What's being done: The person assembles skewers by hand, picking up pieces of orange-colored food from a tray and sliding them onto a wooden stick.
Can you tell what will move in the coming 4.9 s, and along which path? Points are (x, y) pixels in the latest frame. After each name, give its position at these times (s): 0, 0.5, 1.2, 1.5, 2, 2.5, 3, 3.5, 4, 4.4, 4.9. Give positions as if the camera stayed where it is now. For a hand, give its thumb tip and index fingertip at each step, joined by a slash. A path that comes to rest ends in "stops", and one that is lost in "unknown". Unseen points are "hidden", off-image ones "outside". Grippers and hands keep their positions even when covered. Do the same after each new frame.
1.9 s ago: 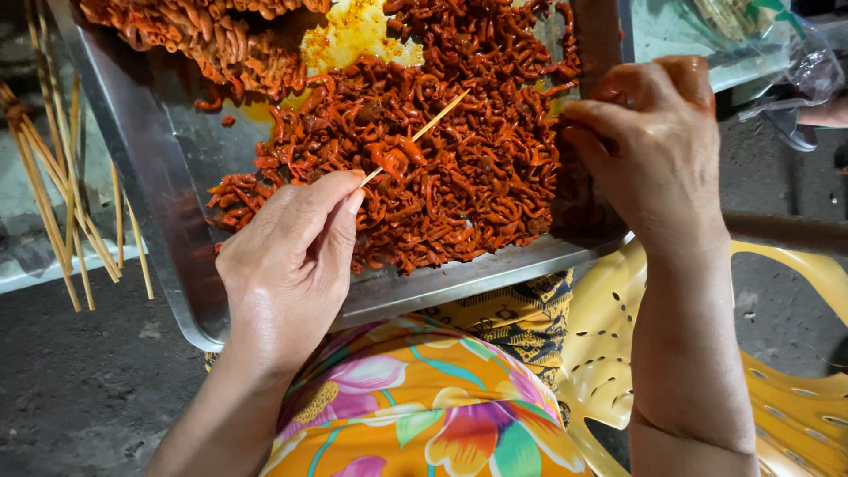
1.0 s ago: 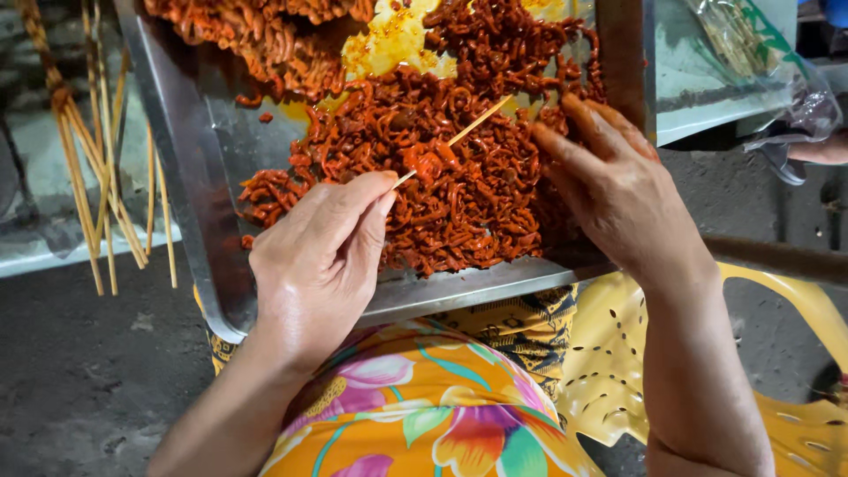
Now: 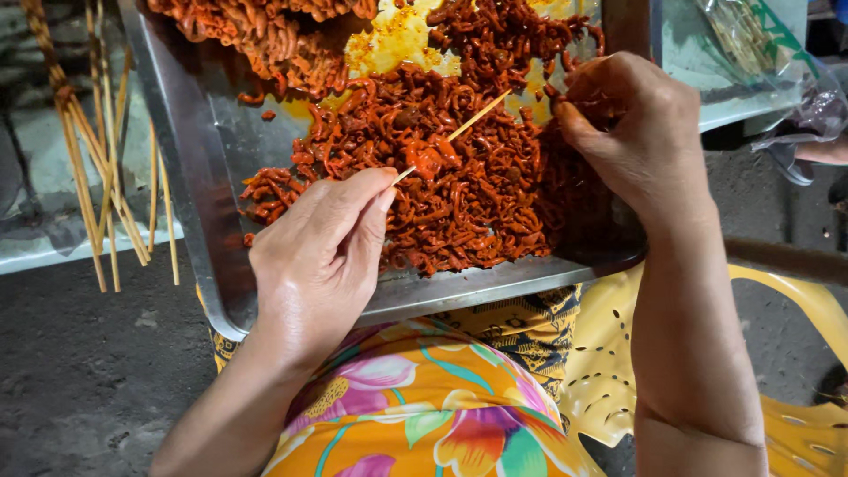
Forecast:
wooden skewer with orange food: (435, 151) (436, 158) (430, 159) (429, 155) (436, 157) (441, 158) (479, 169) (498, 169) (492, 172) (490, 171) (484, 167)
orange food strip: hidden hidden hidden hidden hidden hidden hidden hidden (580, 134) (558, 139) (490, 165)
left hand: (388, 191)/(384, 174) (389, 191)/(387, 178) (386, 196)/(384, 180) (386, 194)/(384, 178) (391, 195)/(389, 180) (396, 192)/(394, 178) (432, 213)/(436, 197) (458, 209)/(459, 189) (439, 207)/(444, 191) (439, 202)/(440, 187) (427, 211)/(440, 184)
right hand: (565, 113)/(580, 96) (541, 80)/(532, 49) (560, 101)/(559, 82) (506, 91)/(503, 66) (574, 143)/(574, 126) (556, 88)/(555, 74) (575, 116)/(579, 96) (559, 146)/(568, 126) (604, 128)/(591, 116) (589, 137)/(574, 125) (513, 166)/(500, 152)

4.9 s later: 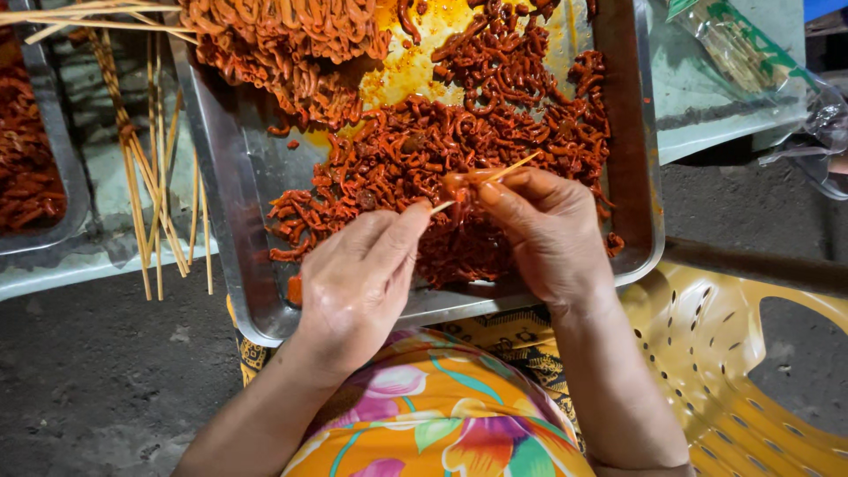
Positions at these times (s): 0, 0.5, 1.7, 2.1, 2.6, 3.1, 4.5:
wooden skewer with orange food: (466, 192) (420, 174) (432, 178) (432, 181) (444, 191) (445, 198) (429, 182)
left hand: (415, 234)/(424, 210) (374, 214)/(368, 196) (387, 213)/(381, 198) (391, 217)/(385, 200) (398, 224)/(398, 208) (403, 227)/(401, 210) (386, 221)/(380, 205)
right hand: (495, 190)/(484, 178) (549, 113)/(548, 100) (575, 120)/(547, 129) (546, 156)/(536, 139) (540, 155)/(544, 138) (545, 160)/(536, 141) (546, 41)/(528, 10)

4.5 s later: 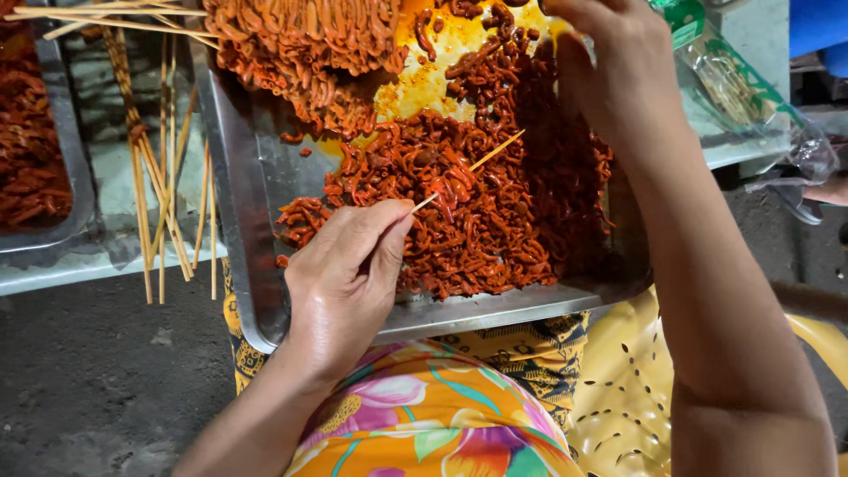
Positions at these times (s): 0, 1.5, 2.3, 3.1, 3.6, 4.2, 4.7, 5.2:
wooden skewer with orange food: (453, 183) (490, 205) (496, 205) (465, 170) (466, 172) (479, 181) (483, 186) (487, 191)
orange food strip: hidden (561, 170) (534, 184) hidden hidden hidden hidden hidden
orange food strip: hidden hidden hidden hidden (584, 119) (564, 146) (555, 149) (552, 154)
left hand: (407, 220)/(403, 204) (442, 238)/(446, 221) (435, 240)/(445, 215) (416, 204)/(413, 192) (418, 203)/(415, 192) (428, 214)/(429, 197) (431, 221)/(435, 202) (439, 224)/(443, 205)
right hand: (571, 45)/(556, 13) (589, 181)/(586, 165) (569, 185)/(572, 173) (575, 83)/(575, 69) (613, 117)/(619, 104) (588, 151)/(590, 133) (582, 148)/(578, 132) (578, 163)/(581, 147)

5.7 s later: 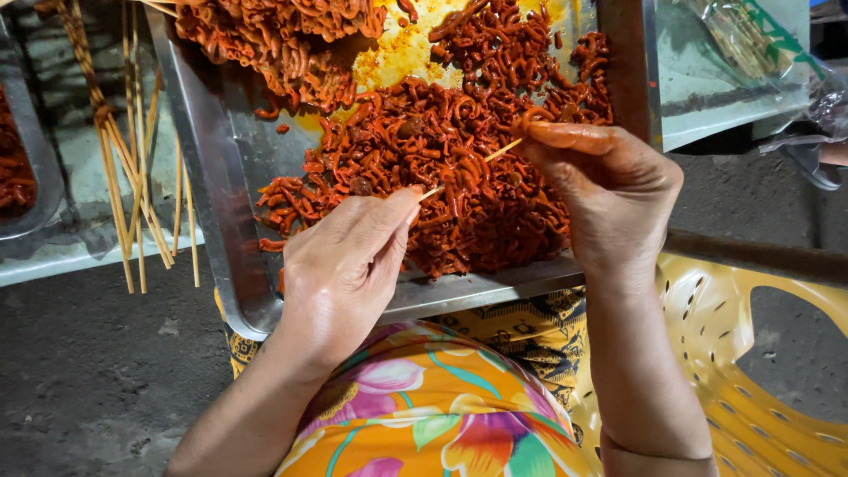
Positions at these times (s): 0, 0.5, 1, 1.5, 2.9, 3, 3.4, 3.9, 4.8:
wooden skewer with orange food: (462, 175) (461, 177) (460, 174) (458, 173) (437, 154) (439, 151) (443, 152) (445, 157) (460, 174)
orange food strip: (533, 121) (527, 128) (528, 128) (521, 138) hidden hidden hidden hidden hidden
orange food strip: hidden hidden hidden hidden hidden hidden hidden (540, 109) (525, 131)
left hand: (413, 219)/(417, 192) (409, 215)/(412, 190) (411, 215)/(413, 192) (408, 212)/(410, 190) (385, 201)/(379, 187) (382, 200)/(374, 185) (388, 199)/(379, 190) (387, 200)/(381, 189) (409, 210)/(407, 193)
right hand: (539, 151)/(550, 130) (566, 125)/(542, 110) (561, 129)/(551, 120) (550, 141)/(555, 124) (682, 125)/(689, 108) (661, 120)/(669, 93) (553, 95)/(536, 83) (545, 109)/(558, 98) (558, 133)/(551, 114)

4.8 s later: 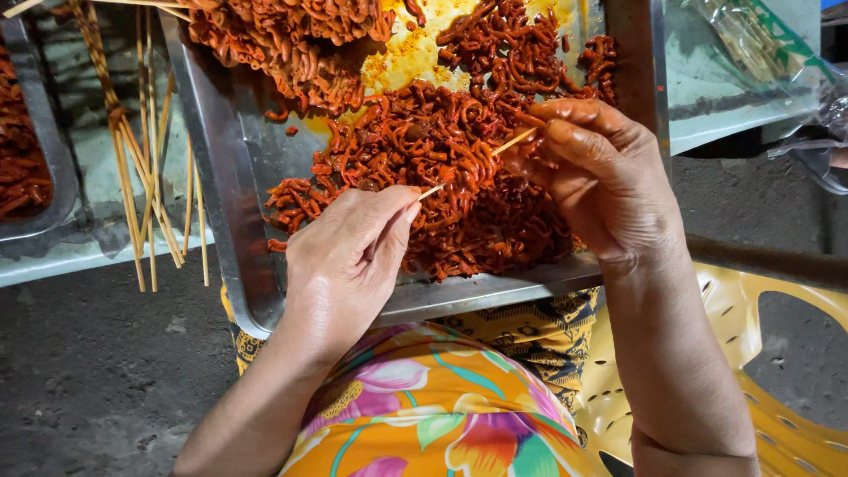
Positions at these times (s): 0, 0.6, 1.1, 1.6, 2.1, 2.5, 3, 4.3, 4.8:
wooden skewer with orange food: (466, 171) (474, 168) (470, 160) (479, 167) (479, 164) (477, 165) (477, 161) (440, 148) (447, 153)
orange food strip: (533, 129) (532, 134) (512, 159) (526, 138) (535, 130) (536, 126) (536, 111) hidden hidden
left hand: (415, 207)/(413, 190) (420, 207)/(415, 192) (416, 202)/(412, 187) (421, 206)/(420, 189) (422, 206)/(422, 191) (421, 205)/(421, 189) (420, 212)/(423, 188) (384, 196)/(377, 180) (390, 193)/(384, 181)
right hand: (566, 130)/(560, 111) (558, 140)/(557, 119) (544, 163)/(529, 138) (561, 137)/(555, 103) (568, 134)/(573, 118) (568, 133)/(573, 114) (545, 142)/(559, 115) (659, 104)/(651, 88) (601, 94)/(597, 84)

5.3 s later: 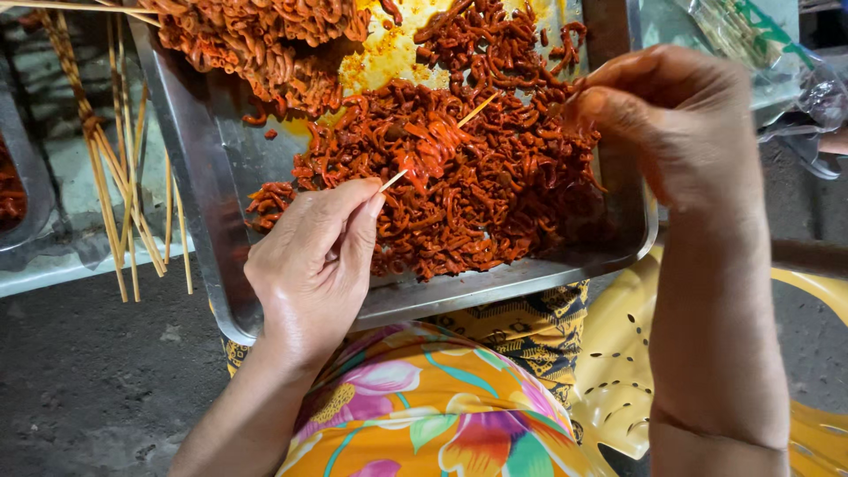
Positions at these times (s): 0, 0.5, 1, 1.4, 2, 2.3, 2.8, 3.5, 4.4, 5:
wooden skewer with orange food: (431, 148) (439, 153) (459, 174) (461, 174) (466, 172) (459, 165) (460, 164) (476, 185) (492, 188) (494, 179)
orange food strip: (572, 106) (548, 108) (562, 102) (566, 104) (557, 95) (537, 114) (534, 120) (529, 161) (535, 159) (531, 143)
left hand: (376, 195)/(368, 183) (382, 197)/(375, 186) (404, 215)/(401, 196) (407, 214)/(403, 193) (406, 217)/(403, 198) (401, 211)/(398, 194) (402, 207)/(399, 191) (416, 223)/(423, 200) (431, 220)/(434, 199) (440, 211)/(440, 194)
right hand: (593, 99)/(598, 87) (578, 110)/(559, 103) (561, 123)/(568, 100) (561, 126)/(572, 106) (553, 127)/(566, 101) (574, 112)/(566, 104) (566, 119)/(550, 116) (554, 155)/(547, 148) (550, 160)/(537, 153) (549, 153)/(535, 141)

